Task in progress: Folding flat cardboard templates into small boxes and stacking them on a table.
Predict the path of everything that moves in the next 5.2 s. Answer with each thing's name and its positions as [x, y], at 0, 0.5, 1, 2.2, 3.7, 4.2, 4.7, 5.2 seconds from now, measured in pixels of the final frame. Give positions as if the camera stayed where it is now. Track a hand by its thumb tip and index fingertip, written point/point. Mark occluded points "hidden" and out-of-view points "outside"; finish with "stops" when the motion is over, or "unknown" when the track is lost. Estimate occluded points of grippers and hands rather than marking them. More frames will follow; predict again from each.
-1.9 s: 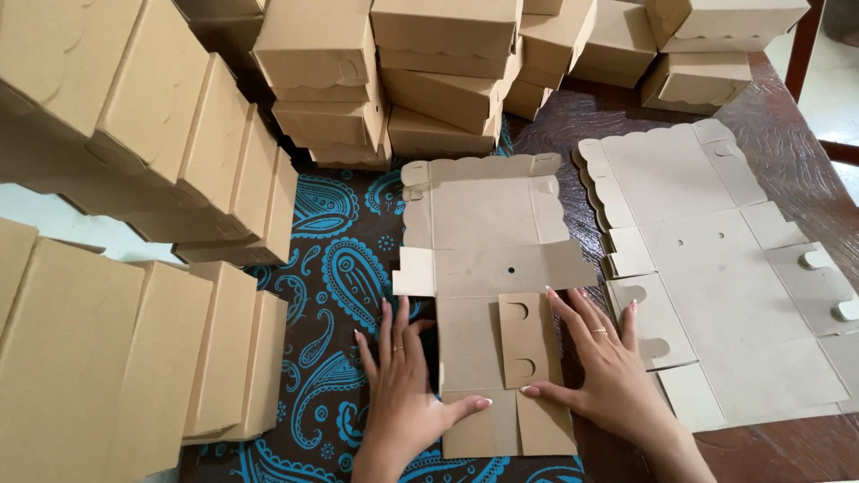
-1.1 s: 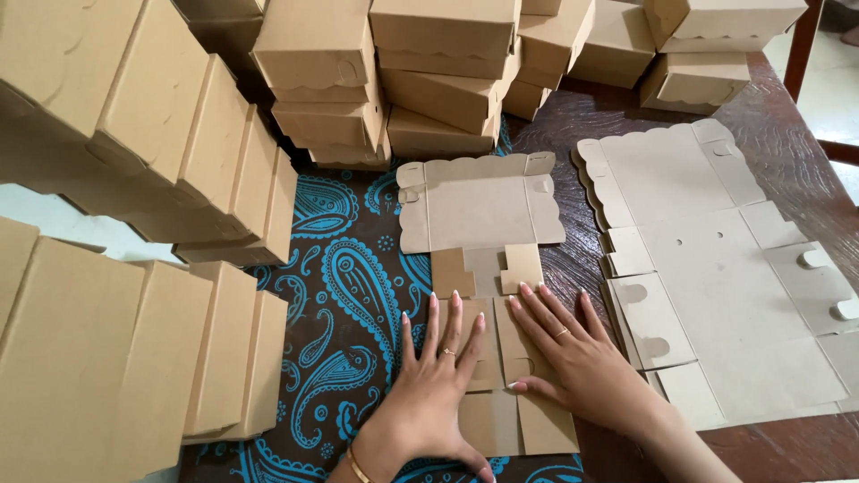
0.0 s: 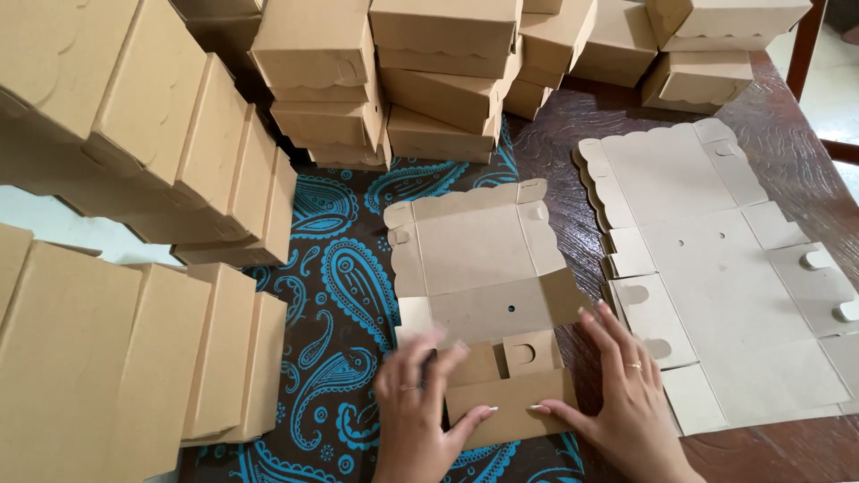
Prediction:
brown cardboard box template with scalloped lid: [483, 311] [479, 314] [489, 317] [492, 331] [494, 333] [505, 379] [505, 396] [507, 379]
left hand: [494, 409]/[455, 352] [497, 402]/[458, 330] [517, 462]/[487, 345] [475, 391]/[474, 347] [477, 368]/[444, 318] [440, 398]/[451, 381] [437, 378]/[450, 339] [485, 406]/[466, 363]
right hand: [536, 411]/[582, 315] [521, 399]/[508, 336] [535, 453]/[507, 361] [552, 387]/[545, 376] [524, 390]/[531, 316] [546, 435]/[529, 374] [554, 458]/[527, 401] [547, 393]/[540, 364]

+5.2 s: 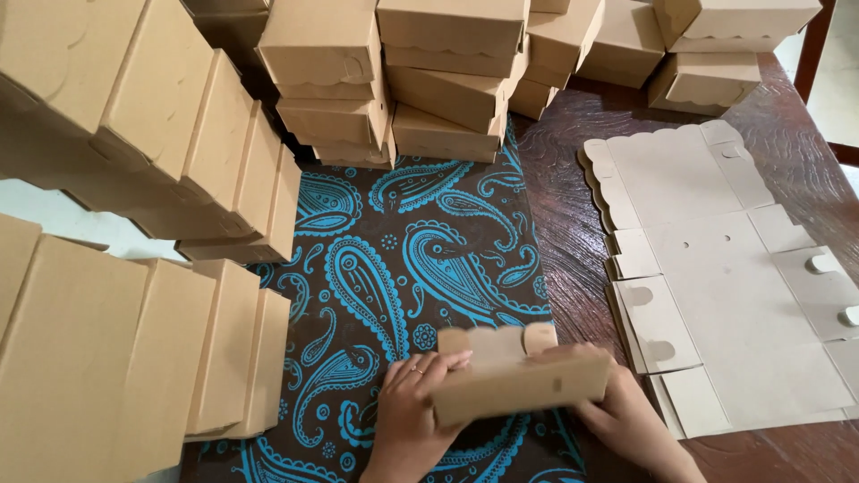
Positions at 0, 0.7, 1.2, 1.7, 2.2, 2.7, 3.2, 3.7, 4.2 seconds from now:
brown cardboard box template with scalloped lid: [510, 378] [496, 325] [493, 329] [502, 302] [494, 324] [509, 294] [508, 317] [511, 305] [516, 315]
left hand: [488, 405]/[470, 362] [493, 387]/[466, 305] [459, 378]/[470, 320] [488, 287]/[458, 188] [465, 268]/[471, 216] [460, 204]/[447, 165] [521, 199]/[503, 207] [521, 191]/[520, 183] [541, 208]/[539, 179]
right hand: [550, 393]/[544, 364] [521, 399]/[526, 309] [583, 370]/[523, 327] [553, 269]/[568, 231] [516, 267]/[540, 220] [537, 228]/[564, 180] [515, 265]/[526, 194] [562, 204]/[571, 209] [568, 189]/[576, 199]

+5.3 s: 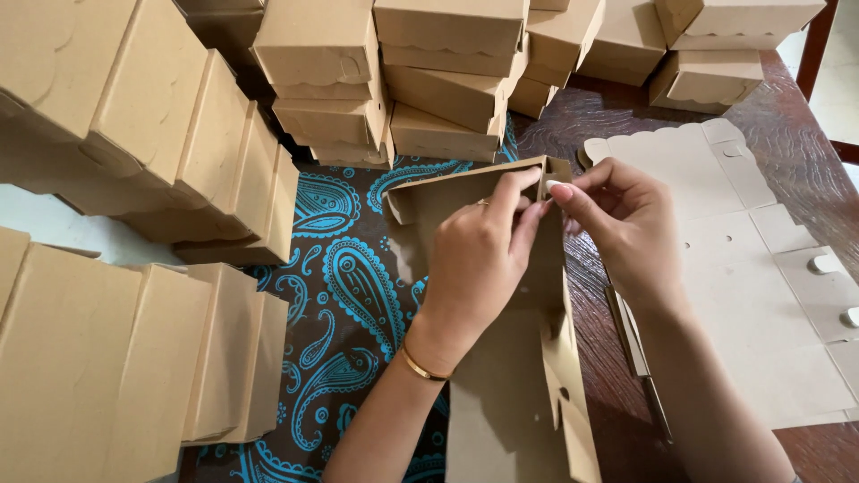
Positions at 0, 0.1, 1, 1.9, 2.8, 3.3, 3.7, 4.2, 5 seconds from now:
brown cardboard box template with scalloped lid: [513, 322] [510, 317] [554, 295] [568, 279] [574, 285] [567, 284] [556, 292] [553, 291] [547, 295]
left hand: [539, 208]/[539, 176] [537, 207]/[538, 174] [490, 187]/[473, 142] [525, 204]/[498, 158] [533, 188]/[522, 195] [534, 189]/[528, 199] [531, 189]/[517, 218] [530, 188]/[534, 214] [546, 195]/[516, 139]
right hand: [555, 192]/[566, 194] [551, 192]/[563, 189] [622, 162]/[589, 143] [631, 151]/[660, 118] [578, 187]/[576, 180] [563, 199]/[564, 179] [551, 212]/[550, 190] [566, 201]/[578, 172] [589, 196]/[533, 203]

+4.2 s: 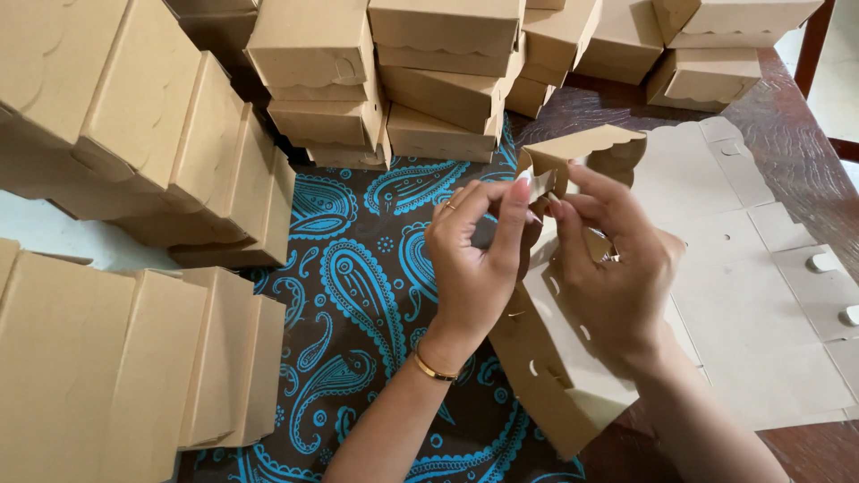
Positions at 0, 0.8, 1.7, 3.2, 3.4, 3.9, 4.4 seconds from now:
brown cardboard box template with scalloped lid: [550, 293] [545, 296] [464, 214] [504, 221] [520, 241] [484, 212] [477, 211]
left hand: [527, 189]/[531, 215] [543, 196]/[513, 139] [298, 149]/[331, 123] [509, 196]/[506, 162] [515, 208]/[518, 170] [535, 231]/[544, 177] [533, 232]/[540, 182]
right hand: [563, 201]/[575, 172] [587, 197]/[530, 203] [548, 303]/[538, 176] [613, 197]/[603, 219] [573, 204]/[581, 224] [564, 200]/[588, 228] [554, 207]/[574, 232]

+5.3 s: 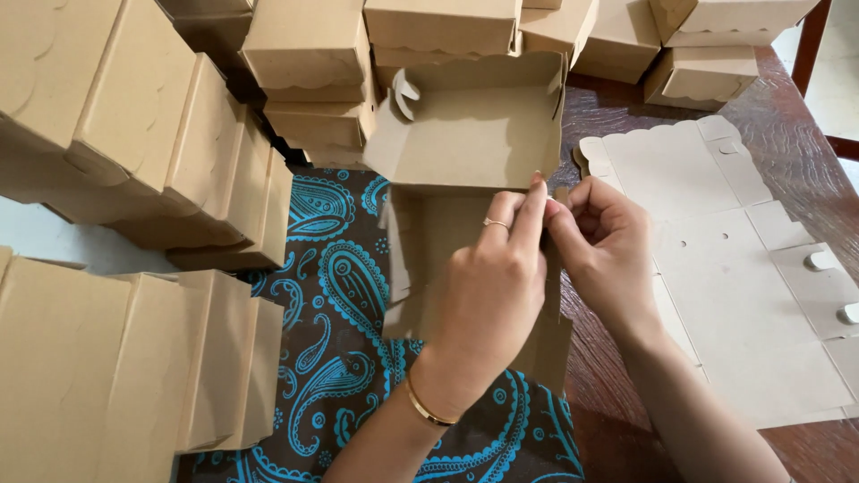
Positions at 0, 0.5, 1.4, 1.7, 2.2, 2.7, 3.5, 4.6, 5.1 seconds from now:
brown cardboard box template with scalloped lid: [470, 212] [471, 202] [544, 181] [571, 181] [540, 195] [599, 201] [582, 225] [582, 214] [587, 214]
left hand: [535, 239]/[541, 183] [512, 229]/[519, 167] [495, 194]/[483, 137] [442, 171]/[441, 129] [505, 206]/[482, 153] [567, 274]/[567, 169] [522, 195]/[505, 209] [527, 195]/[502, 211] [533, 197]/[509, 219]
right hand: [545, 202]/[568, 230] [543, 200]/[555, 190] [605, 178]/[589, 162] [644, 163]/[624, 170] [620, 162]/[619, 170] [602, 167]/[594, 175] [558, 230]/[551, 210] [561, 230]/[550, 225] [552, 224]/[564, 242]

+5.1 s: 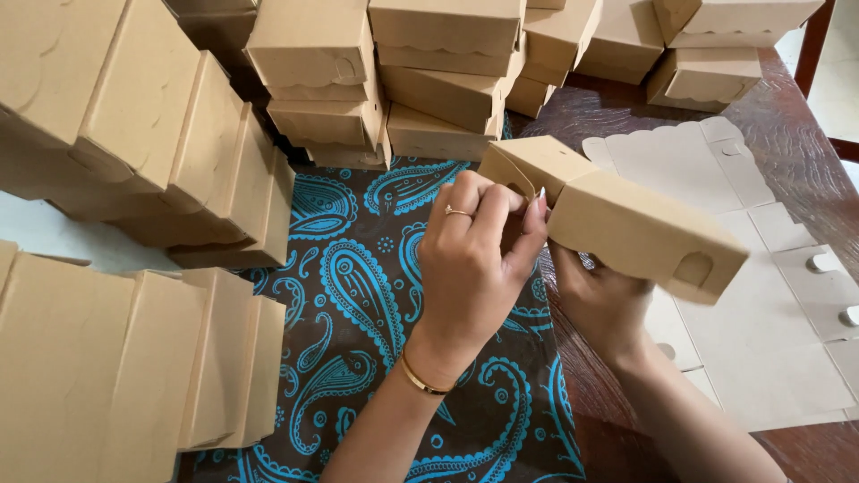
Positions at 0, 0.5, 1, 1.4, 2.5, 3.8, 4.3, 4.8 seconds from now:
brown cardboard box template with scalloped lid: [591, 215] [596, 209] [575, 208] [570, 208] [527, 261] [520, 248] [473, 323] [488, 320]
left hand: [538, 198]/[513, 220] [546, 196]/[528, 202] [530, 189]/[516, 185] [533, 195]/[534, 147] [557, 280]/[482, 134] [428, 161]/[379, 135] [483, 188]/[465, 171] [502, 193]/[484, 188]
right hand: [555, 225]/[567, 243] [559, 211]/[561, 203] [538, 233]/[533, 220] [546, 231]/[524, 224] [559, 219]/[521, 215] [580, 182]/[584, 192] [528, 289]/[529, 265] [524, 233]/[540, 248]

